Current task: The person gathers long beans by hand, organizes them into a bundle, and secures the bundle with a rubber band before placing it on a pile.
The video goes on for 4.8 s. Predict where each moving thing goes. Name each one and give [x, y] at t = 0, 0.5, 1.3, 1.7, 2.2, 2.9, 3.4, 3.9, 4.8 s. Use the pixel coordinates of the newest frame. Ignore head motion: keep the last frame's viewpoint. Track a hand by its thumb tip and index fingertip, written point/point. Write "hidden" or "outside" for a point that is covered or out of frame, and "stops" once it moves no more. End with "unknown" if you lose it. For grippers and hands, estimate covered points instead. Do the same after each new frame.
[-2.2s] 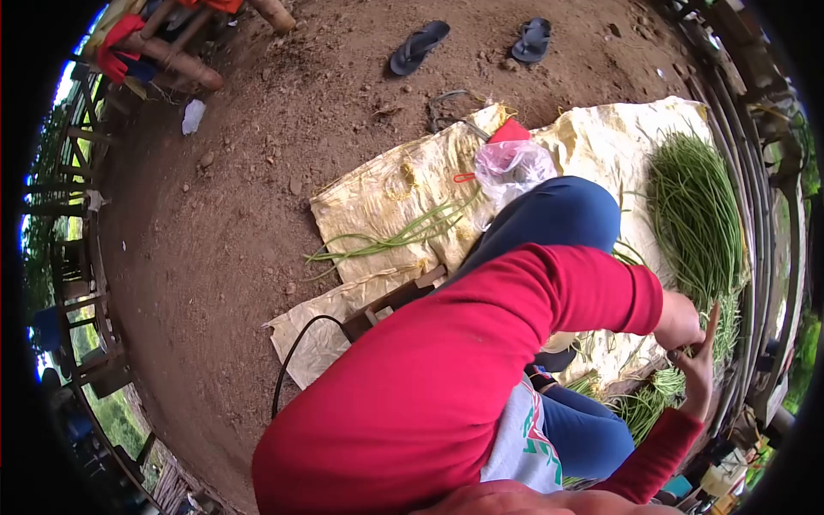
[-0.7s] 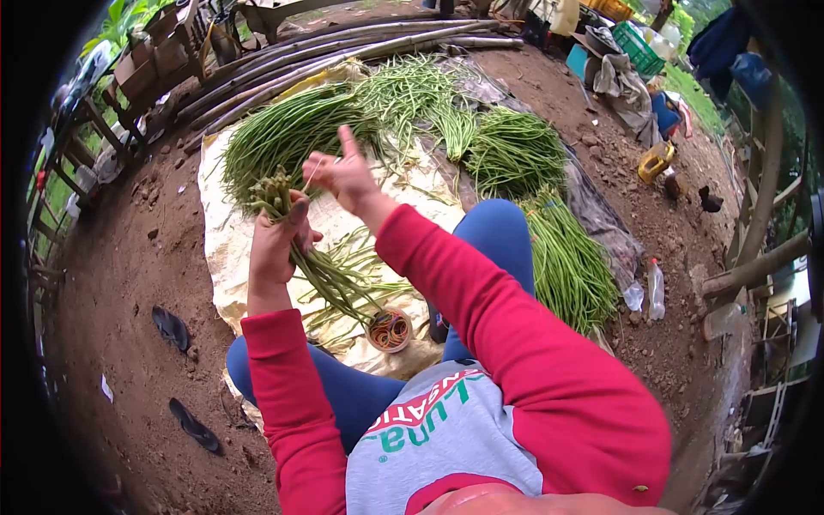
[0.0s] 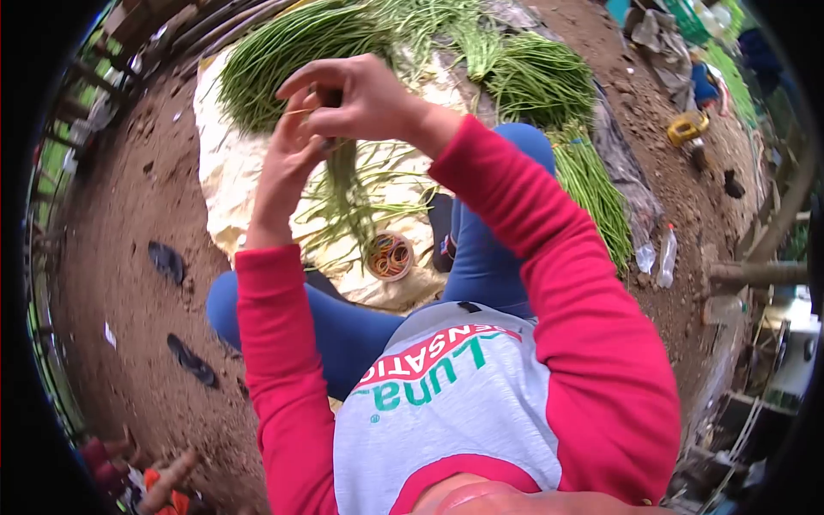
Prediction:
bundle of long beans: [341, 167] [403, 141] [620, 158] hidden hidden hidden hidden hidden hidden
handful of thin long beans: [367, 209] [367, 209] [367, 209] [339, 202] [336, 205] [336, 221] [168, 252] [201, 471] [342, 405]
left hand: [329, 133]/[314, 87] [359, 107]/[372, 91] [331, 246]/[334, 255] [339, 236]/[344, 244] [351, 216]/[357, 216] [341, 214]/[350, 213] [149, 247]/[157, 237] [210, 471]/[208, 468] [300, 365]/[294, 361]
right hand: [310, 120]/[287, 96] [403, 69]/[396, 41] [589, 81]/[586, 55] [360, 169]/[352, 160] [351, 194]/[351, 188] [355, 222]/[347, 212] [378, 240]/[375, 213] [389, 240]/[374, 226] [564, 47]/[557, 30]

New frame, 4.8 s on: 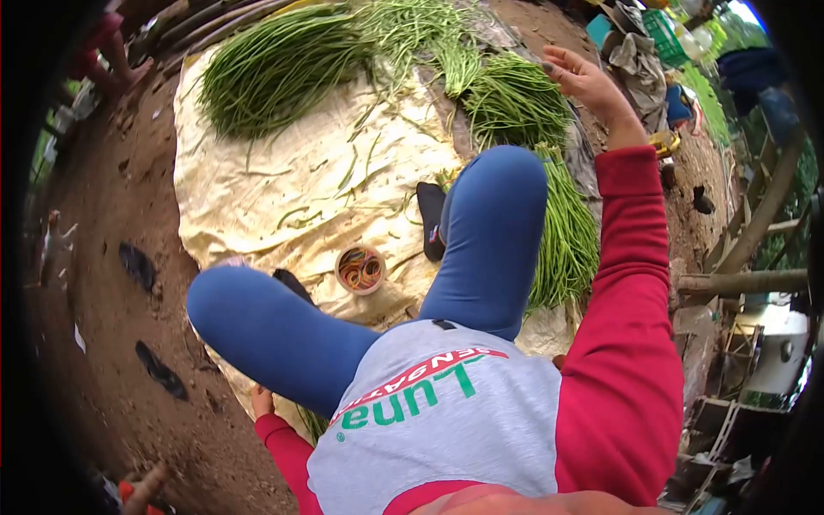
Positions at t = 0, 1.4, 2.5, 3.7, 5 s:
large heap of loose long beans: [515, 100] [515, 100] [515, 100] [501, 120] [499, 124]
left hand: [270, 379]/[264, 375] [366, 185]/[334, 174] [502, 134]/[491, 147] [494, 132]/[499, 142] [489, 132]/[493, 139]
right hand: [546, 70]/[541, 53] [433, 154]/[432, 147] [539, 60]/[541, 64] [513, 86]/[519, 94] [509, 95]/[504, 106]

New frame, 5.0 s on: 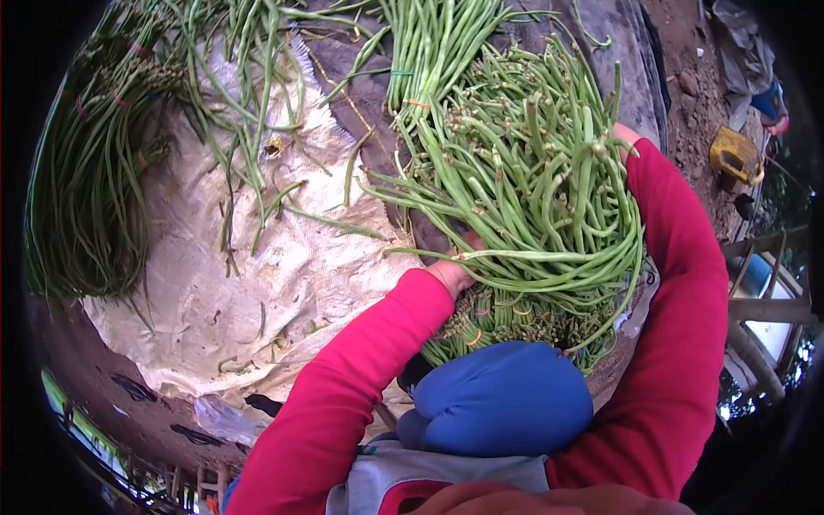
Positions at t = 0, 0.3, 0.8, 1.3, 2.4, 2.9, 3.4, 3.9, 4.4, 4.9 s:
large heap of loose long beans: [528, 174] [530, 178] [562, 196] [326, 353] [245, 350] stops
small handful of long beans: hidden hidden hidden hidden [394, 226] [428, 216] [453, 177] [516, 143] [466, 171] [569, 99]
left hand: [499, 233]/[505, 228] [499, 236]/[512, 227] [495, 291]/[517, 271] [329, 430]/[347, 408] [270, 426]/[273, 418] [331, 354]/[316, 331] [315, 361]/[316, 335] [208, 425]/[195, 408] [239, 401]/[210, 393] [236, 398]/[209, 391]
right hand: [572, 117]/[550, 115] [573, 125]/[554, 122] [605, 144]/[592, 132] [192, 465]/[159, 280] [437, 256]/[456, 194] [449, 233]/[457, 202] [478, 198]/[484, 175] [534, 185]/[534, 163] [494, 200]/[493, 187] [584, 134]/[588, 122]

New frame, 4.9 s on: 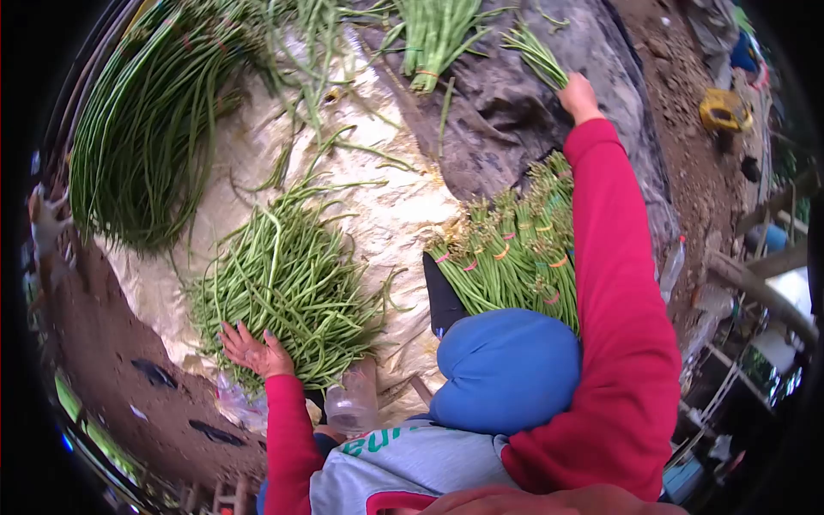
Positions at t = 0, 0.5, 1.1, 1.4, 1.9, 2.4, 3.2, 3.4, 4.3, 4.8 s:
large heap of loose long beans: [286, 290] [286, 290] [286, 290] [286, 290] [286, 290] [286, 290] [265, 330] [262, 324] [267, 359] [267, 359]
small handful of long beans: [546, 62] [542, 70] [196, 334] hidden hidden hidden hidden hidden hidden hidden
banded bunch of pale green beans: [435, 36] [435, 36] [435, 36] [435, 36] outside [452, 165] [449, 187] stops
left hand: [265, 328]/[238, 320] [233, 316]/[199, 310] [219, 421]/[177, 410] [264, 416]/[235, 394] [273, 382]/[253, 354] [307, 458]/[292, 440] [280, 410]/[235, 398] [286, 389]/[249, 373] [270, 494]/[250, 485] [332, 496]/[325, 489]
right hand: [564, 85]/[566, 77] [558, 97]/[563, 86] [242, 320]/[228, 312] [241, 222]/[223, 184] [435, 47]/[451, 28] [355, 214]/[371, 167] [240, 352]/[238, 323] [274, 367]/[272, 346] [303, 380]/[297, 379] [286, 373]/[286, 367]

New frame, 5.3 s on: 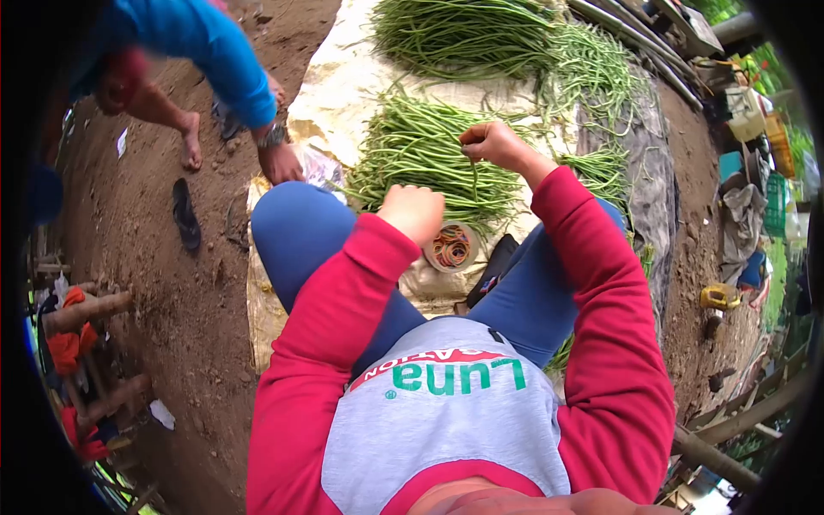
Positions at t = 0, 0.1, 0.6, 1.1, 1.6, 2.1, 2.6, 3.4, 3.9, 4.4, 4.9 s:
clear plastic jar of rubber bands: [451, 247] [451, 247] [443, 251] [335, 115] [333, 125] stops
left hand: [433, 217]/[430, 207] [431, 210]/[424, 204] [423, 238]/[420, 232] [310, 126]/[315, 130] [317, 132]/[322, 133] [343, 125]/[347, 123] [429, 322]/[428, 320] [438, 318]/[437, 317] [424, 326]/[422, 324] [429, 261]/[426, 256] [442, 324]/[439, 322]
right hand: [465, 151]/[459, 143] [475, 144]/[471, 137] [481, 149]/[478, 144] [487, 138]/[485, 134] [484, 146]/[475, 142] [457, 159]/[454, 161] [456, 181]/[456, 183] [473, 157]/[468, 157] [470, 161]/[468, 164] [466, 150]/[460, 149] [592, 141]/[592, 130]

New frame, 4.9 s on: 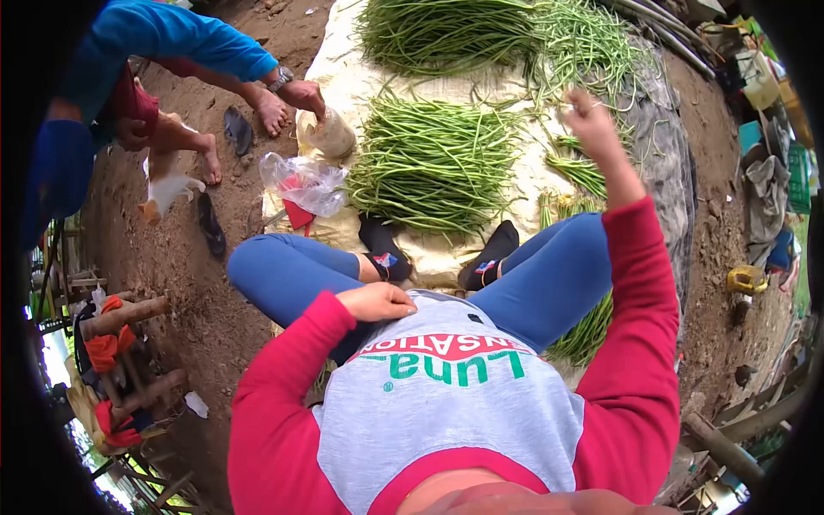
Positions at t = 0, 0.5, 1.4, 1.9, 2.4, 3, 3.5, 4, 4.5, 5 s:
clear plastic jar of rubber bands: [327, 133] [327, 133] [327, 133] [327, 133] [320, 130] [305, 144] [427, 247] [430, 231] [436, 237] [431, 238]
left hand: [411, 309]/[413, 307] [406, 296]/[403, 293] [387, 300]/[391, 298] [421, 283]/[415, 281] [334, 144]/[315, 125] [297, 174]/[291, 169] [413, 268]/[409, 258] [419, 252]/[417, 242] [430, 264]/[425, 253] [422, 227]/[421, 212]
right hand: [553, 119]/[555, 108] [450, 302]/[450, 300] [466, 259]/[464, 259] [427, 217]/[429, 211] [431, 196]/[434, 186] [425, 251]/[421, 244] [426, 214]/[429, 214] [430, 161]/[431, 149] [427, 179]/[424, 136] [431, 161]/[427, 147]

